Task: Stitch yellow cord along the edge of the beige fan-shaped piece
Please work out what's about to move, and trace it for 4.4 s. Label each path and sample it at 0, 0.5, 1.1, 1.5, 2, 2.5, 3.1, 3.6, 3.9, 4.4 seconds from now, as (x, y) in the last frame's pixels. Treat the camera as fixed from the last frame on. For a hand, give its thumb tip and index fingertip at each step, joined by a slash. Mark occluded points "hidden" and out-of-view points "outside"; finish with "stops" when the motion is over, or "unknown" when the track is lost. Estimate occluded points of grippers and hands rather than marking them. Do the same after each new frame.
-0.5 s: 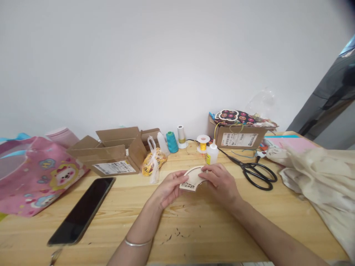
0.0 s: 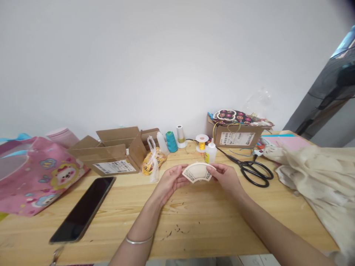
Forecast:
beige fan-shaped piece: (197, 171) (196, 170) (196, 173) (193, 176) (181, 182) stops
left hand: (185, 169)/(190, 166) (191, 177)/(191, 169) (188, 173)/(189, 168) (186, 171)/(188, 170) (178, 167)/(179, 168) (175, 165)/(178, 164) (174, 164)/(178, 167) (165, 161)/(168, 160) (147, 156)/(149, 154) (156, 162)/(157, 159)
right hand: (206, 167)/(204, 167) (203, 174)/(202, 169) (201, 180)/(200, 176) (199, 180)/(201, 182) (219, 157)/(219, 155) (205, 156)/(210, 148) (209, 148)/(215, 141) (213, 152)/(218, 144) (217, 154)/(223, 159) (202, 163)/(208, 172)

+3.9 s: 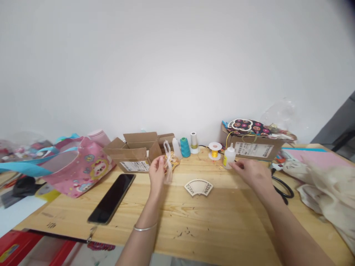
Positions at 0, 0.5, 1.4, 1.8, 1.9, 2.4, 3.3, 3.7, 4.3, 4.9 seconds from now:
clear plastic bag of yellow cords: (170, 164) (171, 164) (170, 168) (171, 170) (170, 169) (169, 171) (169, 172) (170, 171) (169, 170) (169, 174)
left hand: (164, 159)/(166, 157) (171, 165)/(172, 162) (164, 172)/(165, 171) (149, 175)/(150, 176) (158, 173)/(158, 168) (158, 171)/(159, 173) (153, 167)/(157, 168) (159, 181)/(160, 184) (167, 178)/(165, 188) (168, 185)/(169, 165)
right hand: (230, 163)/(237, 169) (215, 171)/(221, 180) (171, 166)/(172, 166) (182, 157)/(182, 157) (182, 159)/(179, 155) (175, 163)/(178, 164) (183, 154)/(187, 156) (182, 157)/(179, 155) (180, 167)/(179, 165) (176, 160)/(170, 158)

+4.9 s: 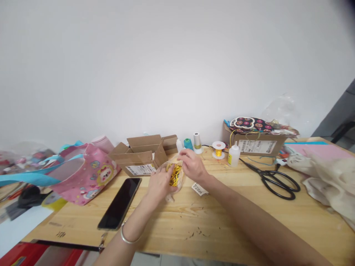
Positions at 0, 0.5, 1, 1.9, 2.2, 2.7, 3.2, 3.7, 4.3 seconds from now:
length of yellow cord: hidden hidden hidden (215, 100) (306, 112) (197, 140) (190, 155) (173, 184) (153, 179)
left hand: (175, 186)/(174, 166) (172, 185)/(174, 167) (171, 182)/(168, 178) (173, 172)/(175, 172) (174, 173)/(175, 172) (178, 155)/(186, 159) (109, 162)/(111, 167) (178, 169)/(181, 172) (163, 183)/(161, 183)
right hand: (182, 161)/(176, 159) (188, 175)/(186, 165) (180, 167)/(179, 167) (219, 83)/(212, 82) (258, 73)/(247, 79) (212, 127)/(209, 126) (270, 149)/(265, 146) (172, 169)/(168, 170) (164, 182)/(164, 181)

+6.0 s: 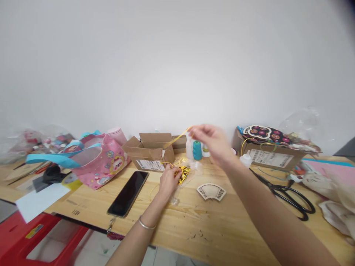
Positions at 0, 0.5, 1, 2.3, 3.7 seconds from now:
clear plastic bag of yellow cords: (183, 174) (185, 176) (192, 169) stops
length of yellow cord: (169, 167) (171, 167) (174, 167) (186, 193) (223, 178)
length of yellow cord: (177, 138) (258, 136) hidden (273, 185) (239, 178)
left hand: (181, 171)/(182, 172) (179, 174)/(179, 175) (178, 164)/(178, 164) (197, 175)/(199, 170) (230, 183)/(234, 201)

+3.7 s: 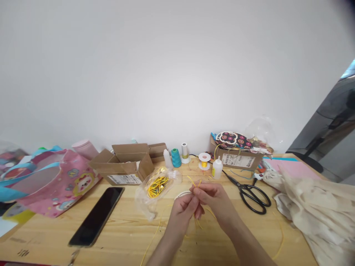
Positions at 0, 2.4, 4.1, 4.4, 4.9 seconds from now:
length of yellow cord: (191, 191) (109, 169) (151, 197) (126, 169) (210, 211)
length of yellow cord: (205, 189) (149, 174) (207, 217) (195, 210) (203, 215)
right hand: (196, 188)/(194, 202) (215, 185)/(216, 190) (253, 192)/(253, 194) (209, 195)/(207, 184) (197, 219)/(193, 218)

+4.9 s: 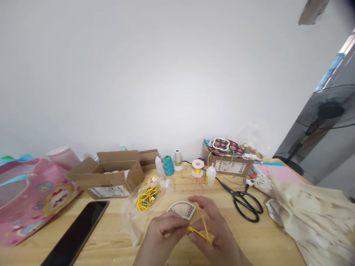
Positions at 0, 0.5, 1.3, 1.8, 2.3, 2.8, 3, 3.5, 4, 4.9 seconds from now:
beige fan-shaped piece: (183, 209) (183, 209) (183, 209) (183, 209) (183, 209) (183, 209) (183, 209) (185, 212) (187, 193) (197, 190)
length of yellow cord: (204, 225) (232, 191) (226, 149) stops
length of yellow cord: (197, 232) (213, 234) (197, 227) (195, 231) (213, 215) (220, 217) (221, 220) (211, 246) (212, 228) (211, 230)
left hand: (185, 228)/(187, 228) (193, 229)/(192, 222) (159, 239)/(161, 234) (161, 250)/(163, 246) (183, 241)/(190, 240) (194, 231)/(195, 244) (190, 232)/(191, 240) (179, 222)/(179, 198) (182, 200)/(177, 184) (178, 196)/(179, 196)
right hand: (192, 237)/(186, 237) (221, 195)/(220, 203) (205, 218)/(206, 221) (200, 223)/(199, 228) (199, 239)/(198, 245) (200, 237)/(195, 228) (193, 221)/(190, 227) (200, 205)/(199, 207) (194, 196)/(194, 197) (205, 191)/(209, 200)

